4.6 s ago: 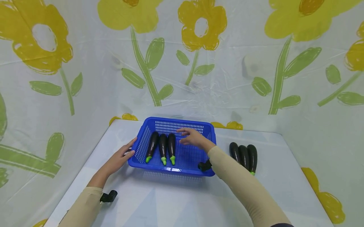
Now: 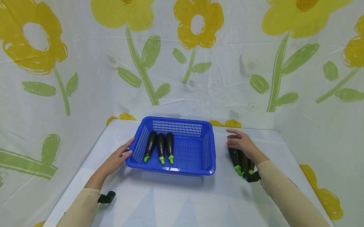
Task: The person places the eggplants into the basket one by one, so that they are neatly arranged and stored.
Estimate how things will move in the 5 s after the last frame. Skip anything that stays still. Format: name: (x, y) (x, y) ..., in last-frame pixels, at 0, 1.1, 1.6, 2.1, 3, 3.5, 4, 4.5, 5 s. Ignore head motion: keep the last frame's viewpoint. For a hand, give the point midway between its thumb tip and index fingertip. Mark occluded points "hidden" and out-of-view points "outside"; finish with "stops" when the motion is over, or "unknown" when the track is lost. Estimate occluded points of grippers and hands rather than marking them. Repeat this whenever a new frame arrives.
dark purple eggplant with green stem: (251, 163) (251, 163) (251, 163) (251, 163) (251, 156) (251, 156) (253, 156) (251, 154) (248, 155)
right hand: (226, 135) (241, 139) (248, 141) (251, 146) (249, 150) (250, 150) (252, 148) (251, 146) (247, 143)

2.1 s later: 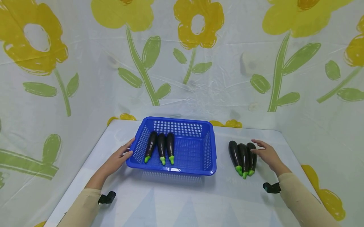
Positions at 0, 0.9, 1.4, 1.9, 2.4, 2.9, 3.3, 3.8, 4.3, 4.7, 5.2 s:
dark purple eggplant with green stem: (252, 157) (252, 158) (252, 157) (254, 157) (252, 154) (249, 152) (246, 150) (240, 149) (236, 147) (233, 146) (229, 143)
right hand: (252, 146) (250, 150) (251, 150) (253, 148) (252, 146) (248, 143) (244, 142) (239, 140) (235, 139) (231, 137) (228, 134)

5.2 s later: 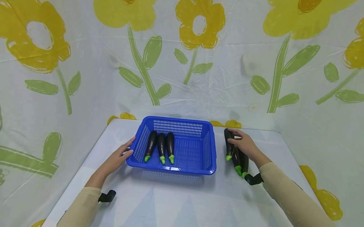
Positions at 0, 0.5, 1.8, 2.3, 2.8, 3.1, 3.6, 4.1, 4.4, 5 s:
dark purple eggplant with green stem: (229, 143) (225, 141) (201, 138) (194, 137) (189, 138) (185, 139) (182, 141) (180, 145) (178, 147) (178, 148)
right hand: (227, 135) (222, 132) (199, 129) (192, 128) (185, 130) (182, 131) (178, 134) (176, 138) (175, 139) (175, 141)

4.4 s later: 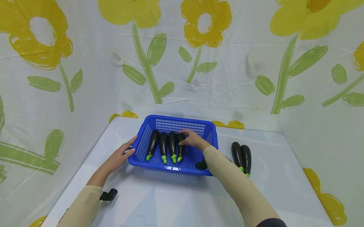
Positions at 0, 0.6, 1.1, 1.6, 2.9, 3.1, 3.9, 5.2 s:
right hand: (177, 139) (177, 140) (177, 140) (178, 138) (187, 134) (188, 133) (196, 130) (218, 128)

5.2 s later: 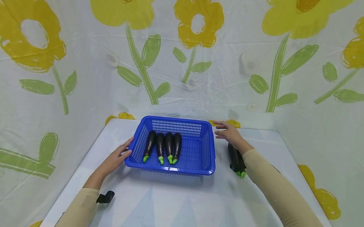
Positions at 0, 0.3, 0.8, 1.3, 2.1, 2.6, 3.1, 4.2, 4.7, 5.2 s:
dark purple eggplant with green stem: (242, 161) (242, 161) (242, 161) (242, 161) (242, 161) (243, 159) (243, 160) (245, 158) (244, 155) (240, 152)
right hand: (214, 127) (217, 128) (225, 132) (233, 136) (240, 145) (241, 149) (241, 150) (244, 148) (242, 145) (238, 142)

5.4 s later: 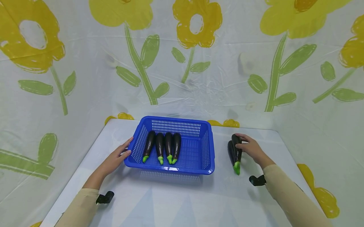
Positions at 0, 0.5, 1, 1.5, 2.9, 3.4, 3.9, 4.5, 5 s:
dark purple eggplant with green stem: (237, 149) (232, 146) (229, 143) (227, 141) (212, 136) (205, 136) (197, 138) (191, 140) (189, 142)
right hand: (235, 140) (230, 136) (227, 133) (225, 131) (210, 126) (203, 126) (195, 127) (188, 130) (185, 132)

